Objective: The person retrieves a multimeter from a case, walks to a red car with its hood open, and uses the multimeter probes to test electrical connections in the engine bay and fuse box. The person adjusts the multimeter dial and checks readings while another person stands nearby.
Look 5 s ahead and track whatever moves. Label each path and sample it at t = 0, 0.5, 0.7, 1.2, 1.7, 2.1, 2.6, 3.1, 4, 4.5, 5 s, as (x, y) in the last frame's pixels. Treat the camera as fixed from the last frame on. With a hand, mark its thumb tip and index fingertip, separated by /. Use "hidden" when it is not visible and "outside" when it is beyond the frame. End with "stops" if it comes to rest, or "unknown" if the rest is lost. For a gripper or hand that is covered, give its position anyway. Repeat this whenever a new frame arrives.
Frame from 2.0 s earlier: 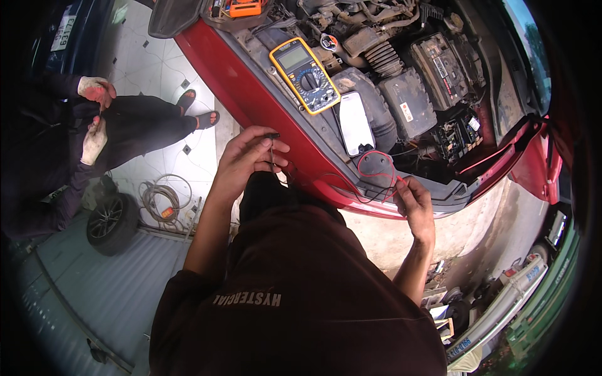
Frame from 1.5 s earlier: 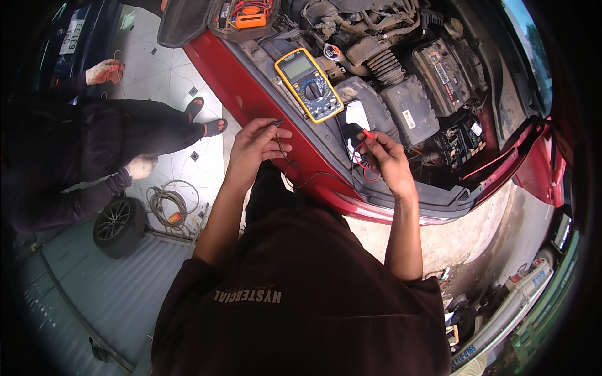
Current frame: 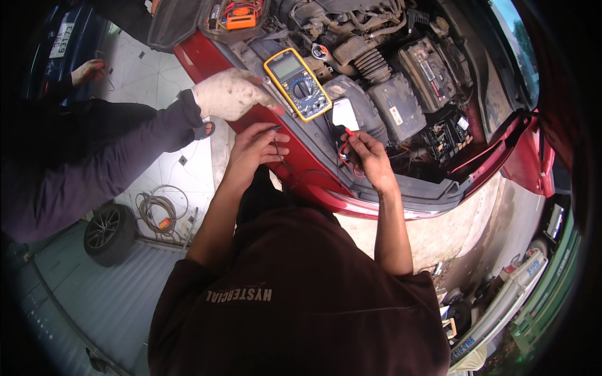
red test probe with lead: (348, 153) (352, 155) (350, 151) (355, 149) (355, 151) (357, 152) (335, 119) (322, 123) (321, 127) (378, 127) (334, 132)
black test probe with lead: (312, 171) (317, 172) (314, 170) (316, 172) (320, 175) (319, 171) (320, 163) (305, 151) (308, 155) (317, 158) (310, 151)
left hand: (271, 131)/(277, 127) (303, 113)/(304, 116) (304, 109)/(302, 113) (299, 116)/(291, 118) (312, 113)/(304, 113) (318, 110)/(307, 112) (318, 105)/(309, 117) (311, 101)/(296, 111) (309, 98)/(303, 117) (290, 101)/(290, 117) (289, 107)/(290, 121)
right hand: (352, 136)/(343, 141) (358, 137)/(349, 141) (356, 137)/(347, 142) (361, 136)/(351, 139) (363, 137)/(353, 140) (363, 136)/(354, 140) (334, 100)/(333, 105) (321, 97)/(321, 100) (320, 96)/(320, 99) (381, 112)/(373, 114) (325, 98)/(329, 95)

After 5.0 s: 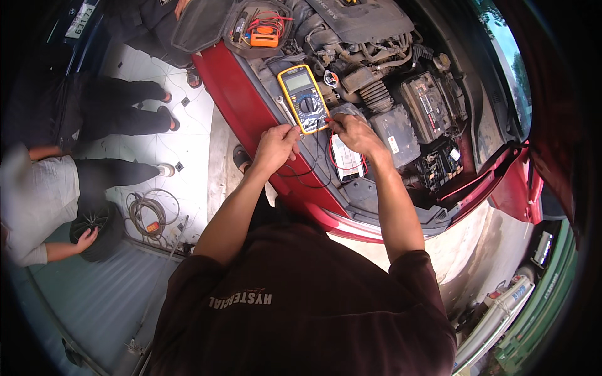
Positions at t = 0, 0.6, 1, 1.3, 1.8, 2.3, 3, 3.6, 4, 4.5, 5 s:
red test probe with lead: (337, 155) (340, 155) (345, 148) (344, 154) (342, 151) (357, 158) (403, 347) (401, 255) (358, 233) (362, 207) (354, 200)
black test probe with lead: (312, 171) (312, 171) (312, 171) (312, 171) (312, 171) (366, 149) (386, 319) (402, 244) (353, 227) (380, 229) (396, 231)
left hand: (298, 128)/(297, 141) (298, 126)/(298, 140) (303, 117)/(300, 127) (301, 119)/(299, 128) (301, 120)/(297, 131) (321, 122)/(326, 115) (322, 125)/(330, 120) (396, 266)/(411, 270) (377, 254)/(377, 248) (374, 226)/(375, 214) (349, 160)/(346, 152)
right hand: (332, 123)/(334, 121) (328, 122)/(338, 125) (327, 120)/(338, 128) (326, 123)/(336, 131) (324, 124)/(339, 133) (388, 150)/(382, 149) outside (445, 259)/(428, 239) (383, 254)/(373, 237) (396, 229)/(388, 218) (410, 222)/(402, 221)

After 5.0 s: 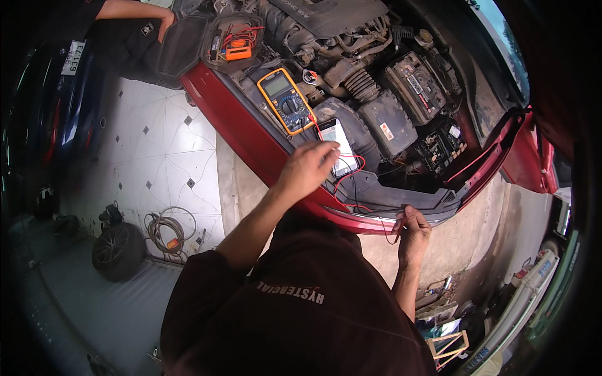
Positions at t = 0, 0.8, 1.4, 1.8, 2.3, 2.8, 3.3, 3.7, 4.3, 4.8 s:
red test probe with lead: (353, 193) (347, 180) stops
black test probe with lead: (401, 219) (340, 186) stops
left hand: (333, 153)/(331, 146) (289, 116)/(290, 108) (269, 97)/(266, 89) (267, 94)/(264, 87) (273, 101)/(260, 94) (290, 117)/(291, 107) (295, 107)/(284, 107) (292, 104)/(282, 112) (271, 130)/(274, 122) (289, 132)/(274, 117)
right hand: (410, 208)/(403, 208) (328, 137)/(333, 125) (304, 131)/(317, 118) (304, 130)/(317, 120) (304, 131)/(318, 120) (302, 137)/(318, 120) (298, 138)/(317, 121) (297, 139)/(318, 122) (307, 130)/(328, 113) (300, 111)/(290, 104)

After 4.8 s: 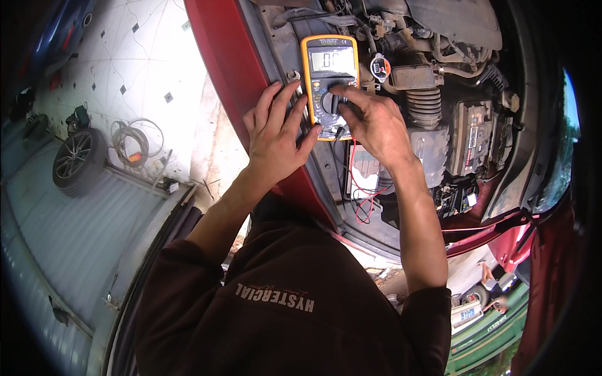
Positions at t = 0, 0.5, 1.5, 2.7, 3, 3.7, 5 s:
red test probe with lead: (365, 199) (372, 206) (424, 320) (384, 258) (393, 225) (360, 244) outside
black test probe with lead: (350, 202) (358, 211) (417, 325) (414, 246) (382, 236) (376, 259) outside
left hand: (315, 129)/(306, 100) (326, 121)/(320, 103) (339, 75)/(339, 65) (388, 280)/(385, 267) (385, 266)/(375, 259) (360, 281)/(350, 272) (366, 80)/(326, 18)
right hand: (346, 112)/(337, 93) (376, 234)/(377, 223) (464, 319)/(456, 321) (433, 264)/(433, 240) (409, 273)/(412, 251) (388, 301)/(385, 288) outside

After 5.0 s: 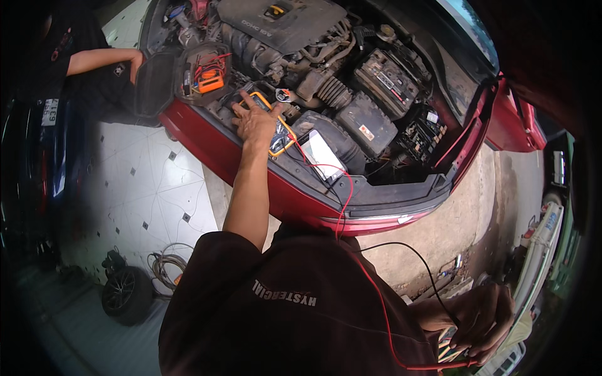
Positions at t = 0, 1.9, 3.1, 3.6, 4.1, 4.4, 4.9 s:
yellow digital multimeter: (270, 126) (391, 88) stops
red test probe with lead: (453, 364) (402, 188) (405, 182) (402, 177) (405, 182) (404, 170) (416, 119)
black test probe with lead: (462, 331) (423, 179) (420, 166) (415, 166) (419, 166) (419, 160) (439, 125)
left hand: (279, 107)/(237, 92) (407, 192)/(399, 179) (407, 184)/(391, 167) (404, 181)/(388, 162) (407, 185)/(391, 165) (406, 176)/(393, 157) (421, 122)/(416, 120)
right hand: (485, 356)/(483, 353) (421, 177)/(415, 179) (414, 162)/(411, 163) (413, 163)/(408, 165) (416, 164)/(412, 164) (417, 159)/(413, 158) (433, 122)/(430, 124)

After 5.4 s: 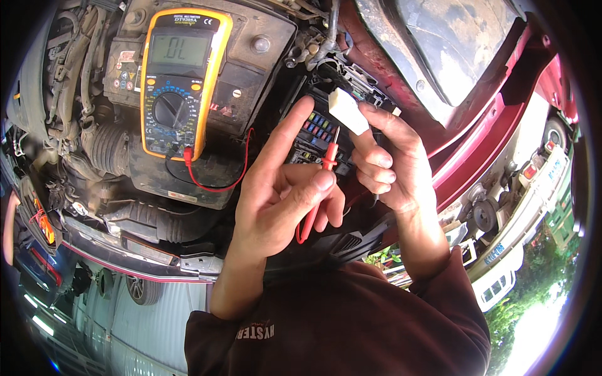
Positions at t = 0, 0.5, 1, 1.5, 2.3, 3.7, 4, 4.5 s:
red test probe with lead: (326, 167) (320, 157) (327, 146) (305, 163) (242, 152) (263, 146) (289, 200) (311, 139)
black test probe with lead: (379, 179) (374, 187) (395, 144) (353, 157) (297, 127) (307, 137) (308, 153) (330, 152)
white wiring connector: (347, 111) (343, 114) (341, 105) (344, 101) (340, 98) (341, 108) (344, 106) (339, 105)
left hand: (331, 174)/(300, 100) (323, 159)/(307, 102) (329, 144)/(324, 96) (310, 164)/(297, 119) (286, 152)/(275, 144) (303, 162)/(293, 150) (274, 160)/(263, 127) (322, 145)/(302, 100)
right hand: (372, 107)/(368, 130) (369, 111)/(357, 117) (393, 109)/(378, 97) (368, 99)/(332, 111) (372, 85)/(322, 82) (333, 120)/(321, 104) (334, 119)/(326, 102) (338, 119)/(326, 100)

